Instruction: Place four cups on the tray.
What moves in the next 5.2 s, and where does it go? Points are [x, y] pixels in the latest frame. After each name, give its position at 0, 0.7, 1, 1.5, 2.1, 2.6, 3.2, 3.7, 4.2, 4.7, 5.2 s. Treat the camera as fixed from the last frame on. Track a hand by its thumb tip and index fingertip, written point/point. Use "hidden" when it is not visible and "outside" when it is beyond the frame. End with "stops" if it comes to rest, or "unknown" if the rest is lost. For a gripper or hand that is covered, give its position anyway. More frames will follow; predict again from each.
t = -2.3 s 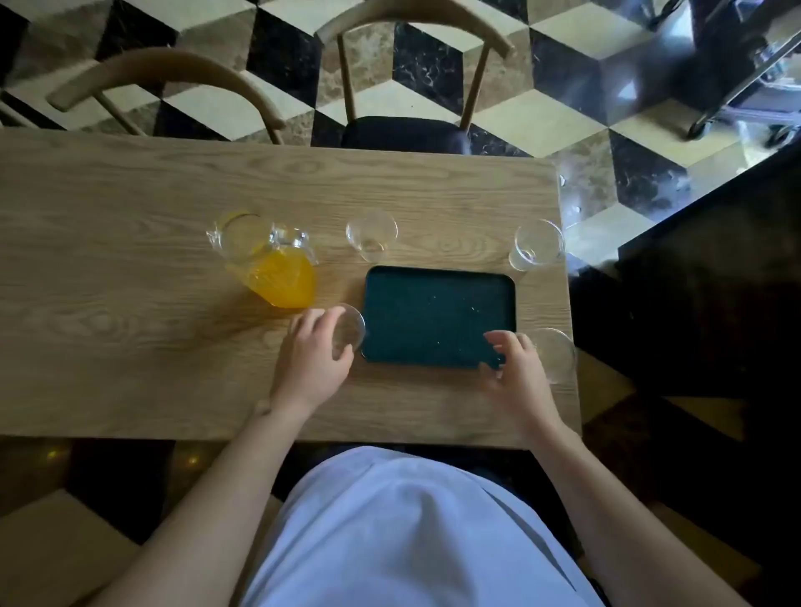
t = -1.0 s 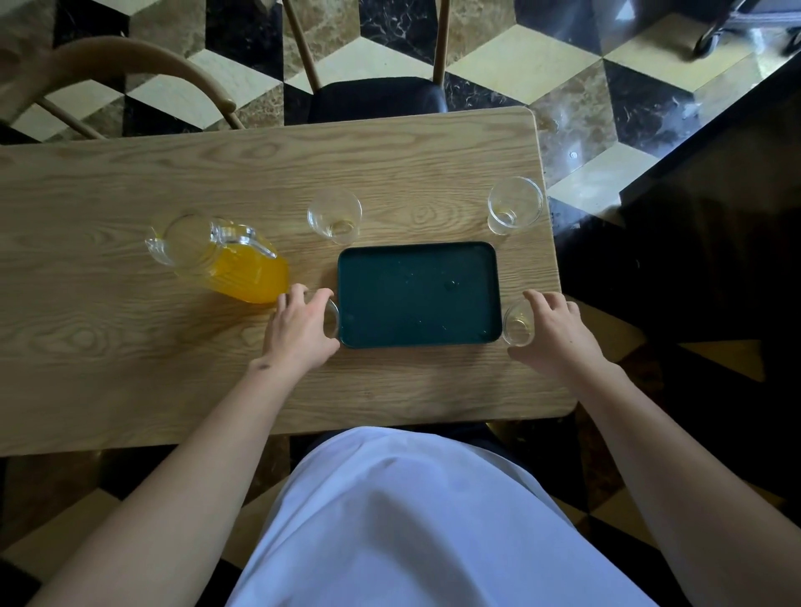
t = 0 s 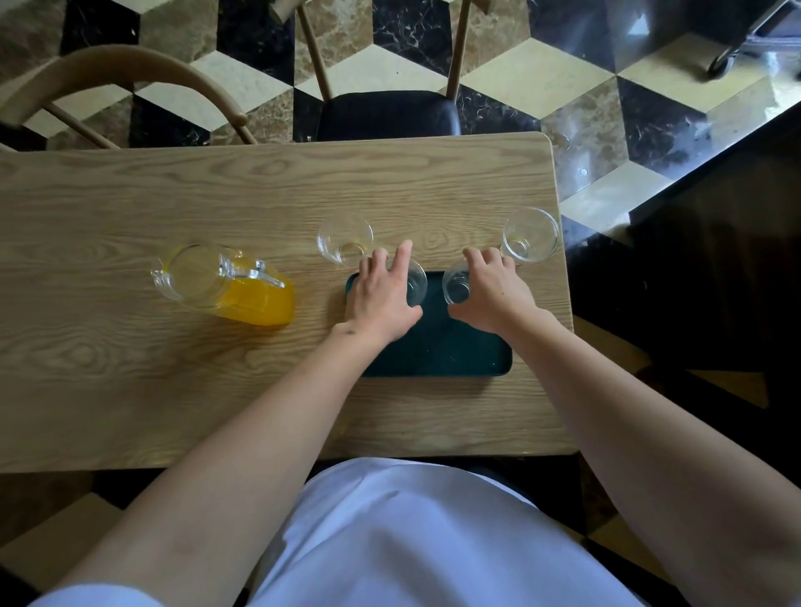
clear plastic cup: [345, 242] [351, 236] [353, 234] [349, 225] [387, 233] [379, 352] [398, 347] stops
clear plastic cup: [528, 237] [528, 237] [520, 237] [516, 234] [503, 254] [466, 352] [467, 348] [465, 345] [471, 346] [478, 350] [478, 350]
left hand: [415, 308]/[405, 246] [381, 213]/[346, 173] [383, 245]/[345, 202] [371, 240]/[344, 198] [419, 268]/[397, 185] [400, 381]/[373, 309] [413, 375]/[399, 305] [382, 337]/[356, 313] [367, 354]/[368, 350] [375, 281]/[363, 277] [359, 291]/[361, 285]
right hand: [455, 310]/[469, 252] [490, 252]/[517, 198] [509, 271]/[511, 202] [510, 263]/[519, 211] [486, 289]/[504, 193] [460, 385]/[463, 315] [477, 382]/[454, 310] [484, 337]/[509, 299] [504, 355]/[500, 359] [505, 286]/[506, 294] [501, 282]/[497, 282]

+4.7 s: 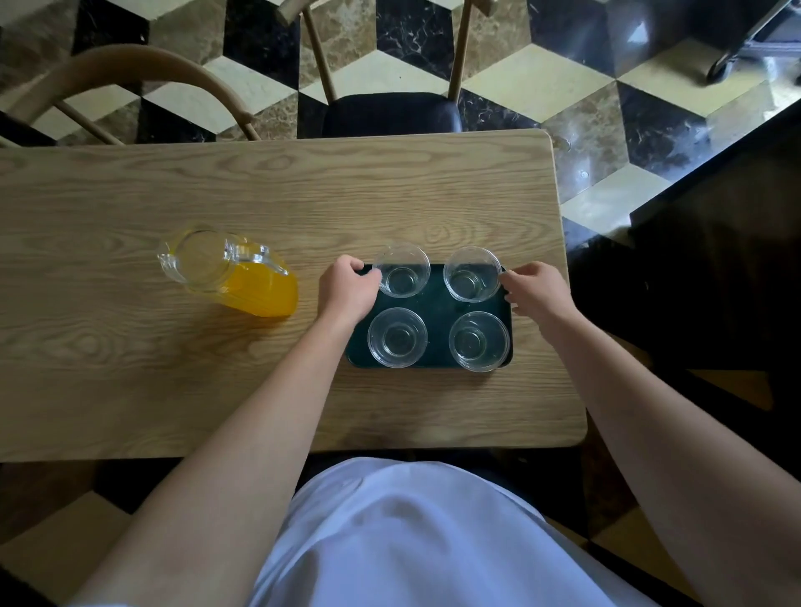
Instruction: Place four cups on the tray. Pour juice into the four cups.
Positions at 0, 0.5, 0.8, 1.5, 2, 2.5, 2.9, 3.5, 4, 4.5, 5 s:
glass juice pitcher: [233, 272] [233, 272] [233, 272] [233, 272] [233, 272] [233, 272] [233, 272] [224, 274] [200, 253] [331, 237] [586, 384]
left hand: [376, 270]/[365, 267] [360, 281]/[363, 275] [362, 277]/[363, 271] [376, 335]/[363, 334] [361, 342]/[359, 340] [331, 324]/[331, 325] [197, 320]/[212, 308] [185, 306]/[210, 282] [159, 274]/[198, 254] [234, 257]/[310, 204] [499, 366]/[538, 350]
right hand: [504, 276]/[506, 285] [501, 273]/[497, 273] [502, 272]/[498, 271] [499, 330]/[506, 331] [504, 346]/[503, 341] [500, 317]/[507, 310] [272, 262]/[294, 240] [231, 220]/[250, 277] [214, 195]/[221, 235] [395, 174]/[433, 239] [685, 332]/[688, 406]

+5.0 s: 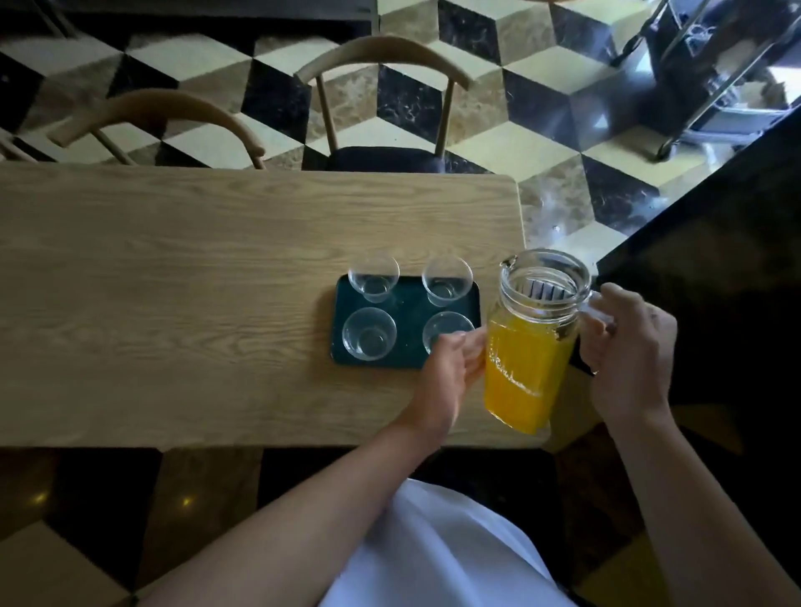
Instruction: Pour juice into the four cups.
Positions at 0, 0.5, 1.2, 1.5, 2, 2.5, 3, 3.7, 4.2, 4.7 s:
glass juice pitcher: [532, 342] [522, 402] [511, 408] [511, 407] [519, 408] [523, 407] [524, 406] stops
left hand: [463, 332]/[498, 328] [451, 374]/[501, 391] [447, 385]/[494, 400] [449, 387]/[497, 399] [456, 388]/[504, 399] [458, 389]/[504, 399] [456, 388]/[504, 397] [454, 390]/[502, 398] [457, 397]/[503, 401] [454, 391]/[503, 397]
right hand: [599, 287]/[599, 335] [555, 338]/[557, 382] [511, 335]/[526, 380] [505, 332]/[525, 374] [507, 327]/[522, 365] [498, 320]/[519, 356] [495, 320]/[514, 356] [486, 321]/[504, 356] [486, 317]/[501, 353] [484, 314]/[501, 349]

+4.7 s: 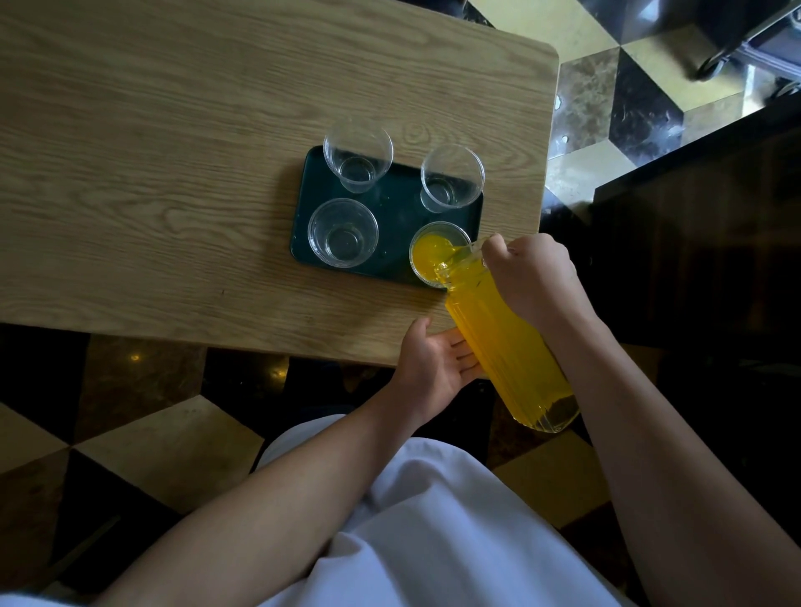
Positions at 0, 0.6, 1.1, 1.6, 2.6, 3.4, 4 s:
glass juice pitcher: [509, 340] [505, 342] [491, 331] [520, 307] [530, 245] stops
left hand: [434, 316]/[487, 331] [427, 314]/[479, 328] [424, 315]/[454, 321] [447, 294]/[483, 301] [461, 245]/[496, 249] stops
right hand: [495, 234]/[507, 282] [493, 239]/[509, 284] [515, 250]/[520, 295] [552, 214]/[568, 253] [538, 128]/[549, 162] [521, 129]/[523, 165] [520, 129]/[525, 172]

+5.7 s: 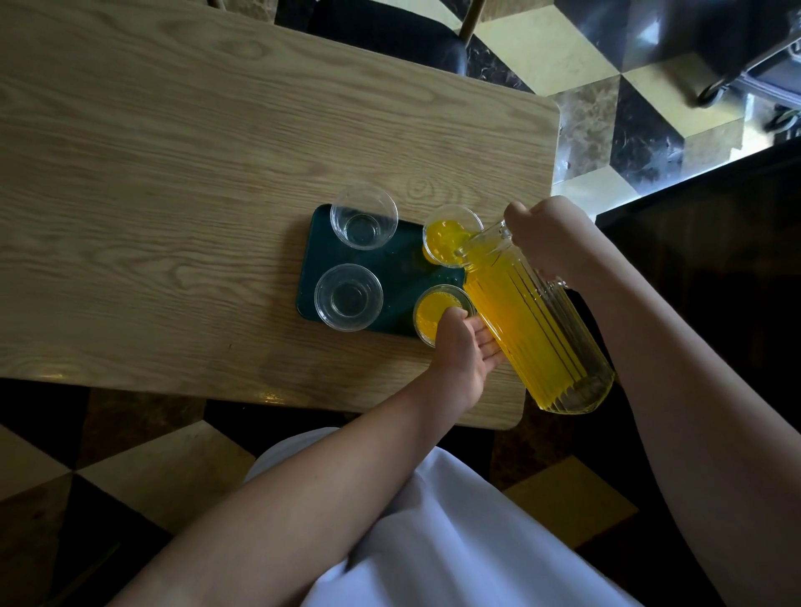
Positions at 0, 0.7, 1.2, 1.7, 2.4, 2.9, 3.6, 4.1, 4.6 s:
glass juice pitcher: [533, 318] [528, 317] [524, 316] [501, 320] [440, 292] [438, 292] [440, 292] [442, 296] [448, 294]
left hand: [470, 320]/[497, 319] [467, 319]/[481, 323] [463, 313]/[490, 312] [441, 312]/[467, 312] [385, 291]/[419, 290] [378, 293]/[410, 294] [376, 290]/[402, 298] [378, 298]/[399, 304] [383, 297]/[408, 305]
right hand: [518, 209]/[526, 241] [520, 211]/[523, 240] [534, 215]/[542, 252] [513, 213]/[512, 254] [425, 175]/[430, 211] [410, 171]/[418, 200] [403, 167]/[412, 198] stops

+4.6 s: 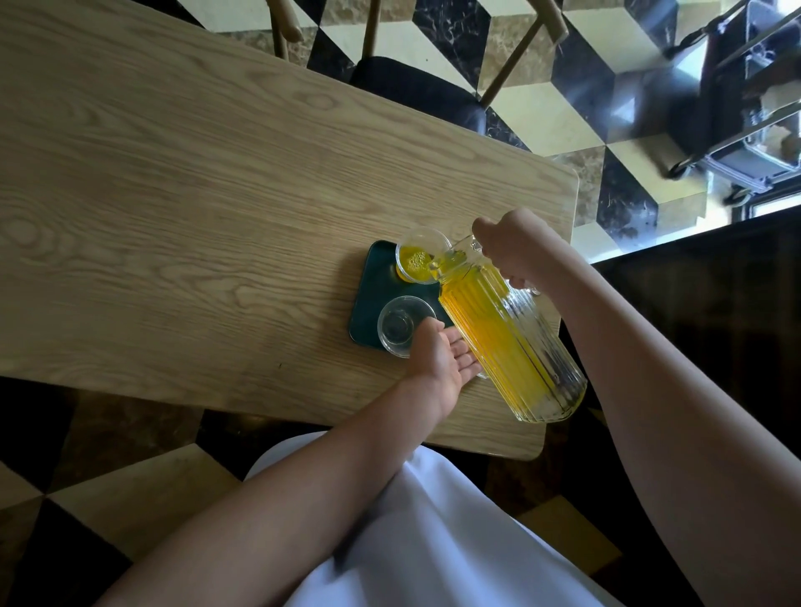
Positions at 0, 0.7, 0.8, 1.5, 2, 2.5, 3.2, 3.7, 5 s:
glass juice pitcher: [509, 330] [517, 326] [515, 328] [515, 326] [515, 328] [511, 329] [529, 385] [507, 409] [503, 383]
left hand: [447, 329]/[460, 337] [444, 320]/[469, 331] [443, 320]/[468, 332] [446, 325]/[462, 337] [448, 327]/[465, 336] [443, 327]/[469, 329] [458, 376]/[488, 371] [439, 400]/[458, 411] [439, 392]/[477, 383]
right hand: [480, 224]/[492, 251] [483, 220]/[488, 256] [481, 223]/[488, 257] [479, 222]/[486, 256] [476, 227]/[483, 256] [493, 225]/[502, 253] [523, 282]/[529, 315] [479, 311]/[491, 343] [438, 299]/[443, 310]

